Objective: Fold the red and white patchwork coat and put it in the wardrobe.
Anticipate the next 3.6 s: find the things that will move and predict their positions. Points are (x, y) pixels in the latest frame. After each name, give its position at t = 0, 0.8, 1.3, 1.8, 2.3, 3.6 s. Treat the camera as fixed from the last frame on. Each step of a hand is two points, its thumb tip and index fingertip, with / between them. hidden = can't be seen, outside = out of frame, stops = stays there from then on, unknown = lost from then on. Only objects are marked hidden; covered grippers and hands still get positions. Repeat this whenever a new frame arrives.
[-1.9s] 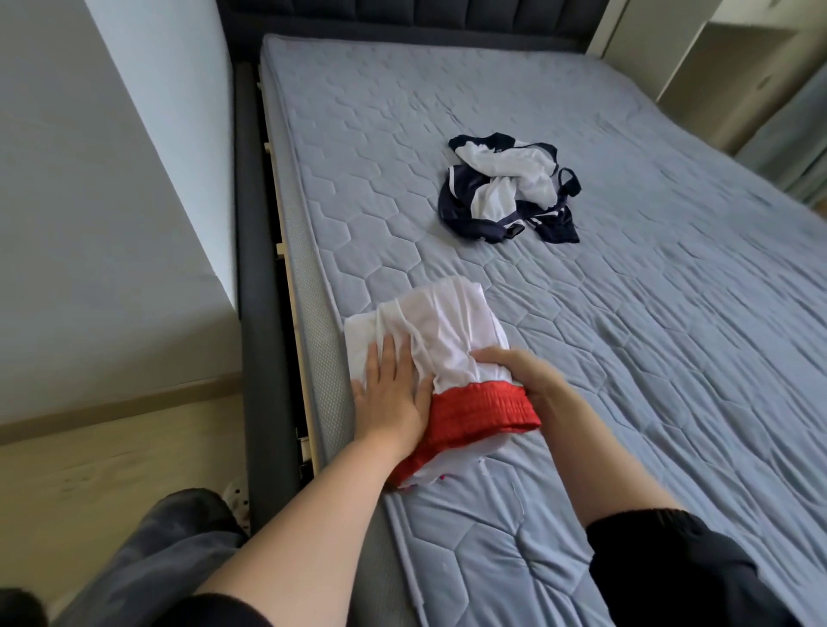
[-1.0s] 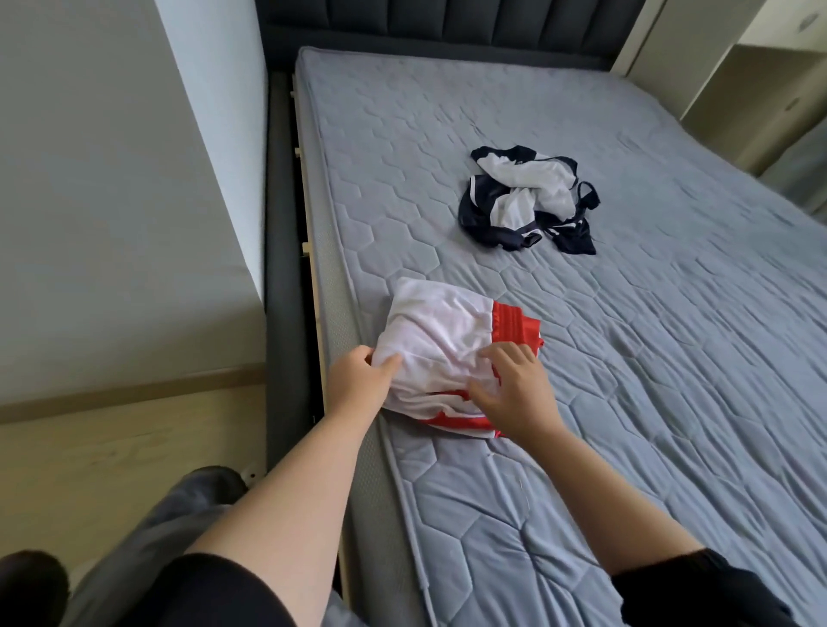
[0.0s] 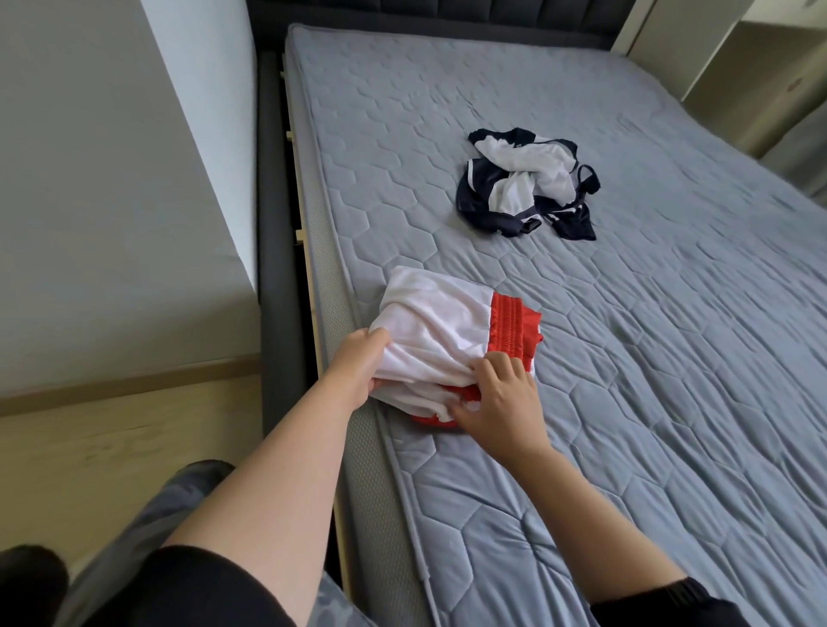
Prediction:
left hand: (384, 339)/(393, 336) (362, 348)/(361, 353) (393, 349)/(366, 355) (391, 314)/(383, 333) (387, 321)/(378, 345) (439, 327)/(439, 296)
right hand: (456, 406)/(476, 382) (474, 395)/(468, 384) (471, 408)/(465, 400) (430, 372)/(436, 380) (409, 269)/(413, 268) (469, 324)/(483, 300)

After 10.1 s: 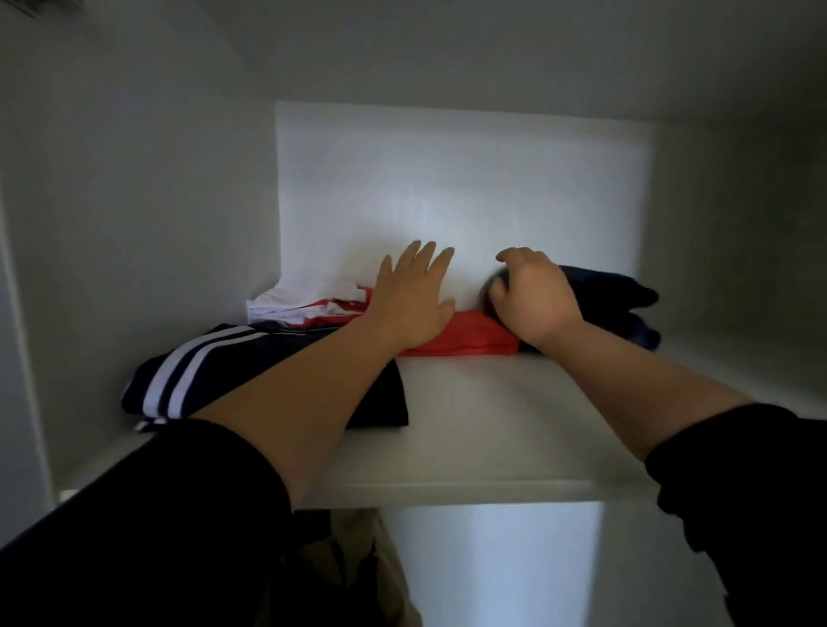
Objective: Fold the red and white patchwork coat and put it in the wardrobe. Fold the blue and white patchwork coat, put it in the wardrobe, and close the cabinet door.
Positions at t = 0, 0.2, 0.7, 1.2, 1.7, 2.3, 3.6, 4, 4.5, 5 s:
left hand: (448, 297)/(446, 244) (549, 314)/(551, 249) unknown
right hand: (500, 278)/(502, 256) (602, 294)/(611, 253) unknown

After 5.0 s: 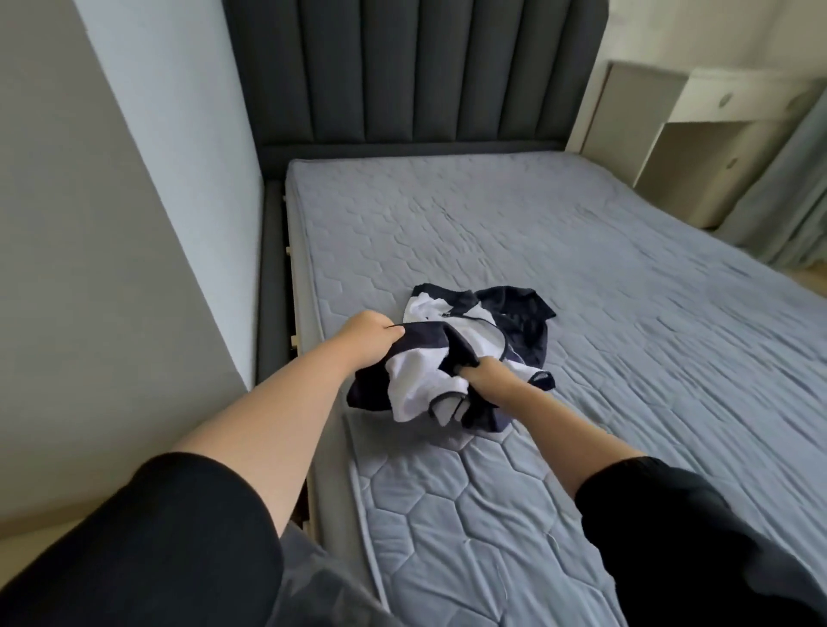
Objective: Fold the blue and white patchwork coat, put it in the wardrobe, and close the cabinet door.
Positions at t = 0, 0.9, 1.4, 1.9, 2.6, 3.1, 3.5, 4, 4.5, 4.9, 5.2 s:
navy blue and white zip jacket: (455, 352) (407, 412) (413, 418) (401, 420) (349, 248) (0, 43) hidden hidden hidden outside outside
left hand: (399, 327)/(386, 346) (325, 318)/(325, 325) (340, 326)/(326, 332) (345, 282)/(320, 294) (289, 8)/outside unknown
right hand: (456, 370)/(459, 386) (450, 287)/(459, 290) (511, 291)/(509, 292) (427, 310)/(422, 318) outside unknown

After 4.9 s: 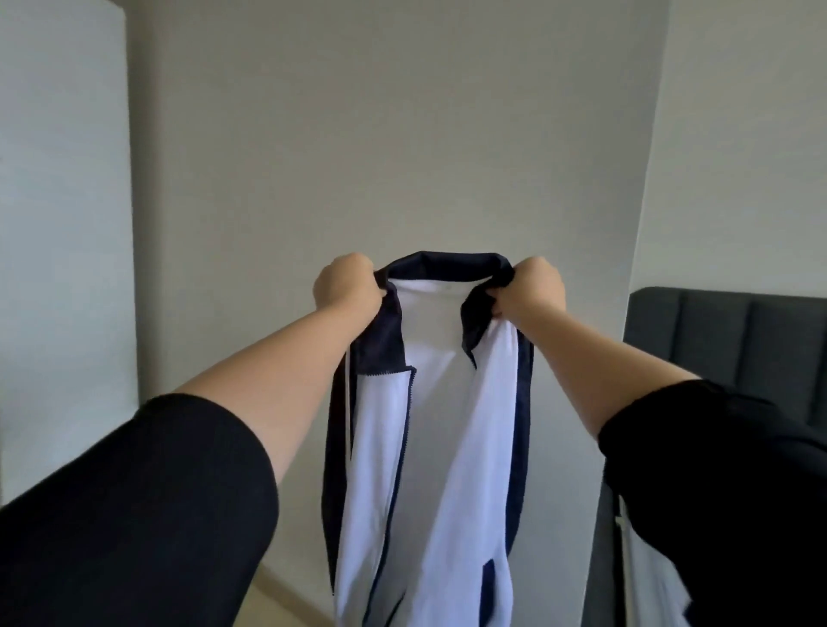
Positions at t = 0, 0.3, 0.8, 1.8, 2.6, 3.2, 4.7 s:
navy blue and white zip jacket: (426, 446) (515, 409) outside outside outside outside outside
left hand: (374, 291)/(365, 294) (475, 216)/(470, 226) (732, 128)/(709, 147) (805, 499)/(789, 485) outside outside outside
right hand: (500, 292)/(506, 297) (644, 228)/(647, 238) outside outside outside outside outside

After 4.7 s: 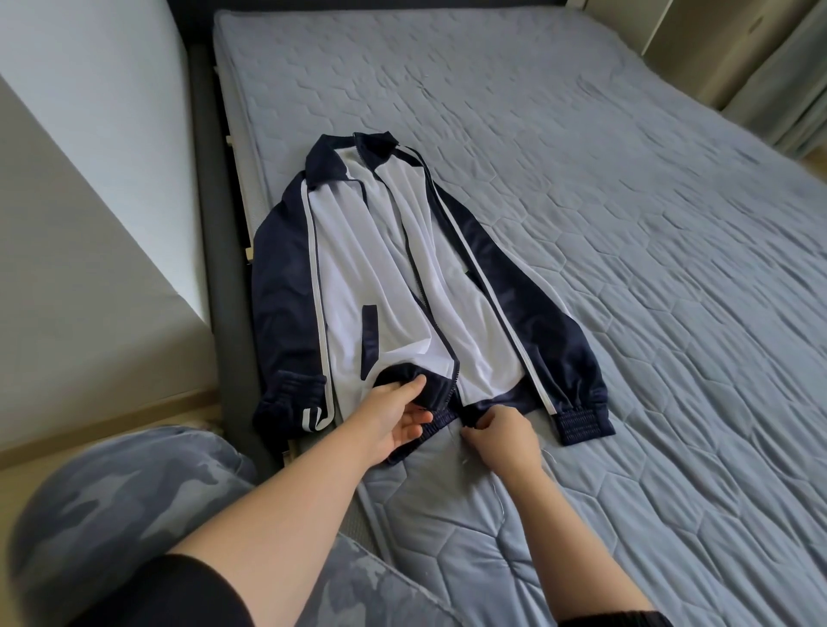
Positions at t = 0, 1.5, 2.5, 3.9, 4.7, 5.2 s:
left hand: (428, 378)/(429, 388) (446, 406)/(444, 401) (444, 393)/(439, 393) (447, 390)/(441, 394) (448, 403)/(444, 406) (443, 401)/(442, 398)
right hand: (465, 431)/(483, 444) (471, 438)/(467, 438) (471, 414)/(473, 422) (453, 410)/(450, 418) (454, 396)/(450, 398) (449, 395)/(476, 396)

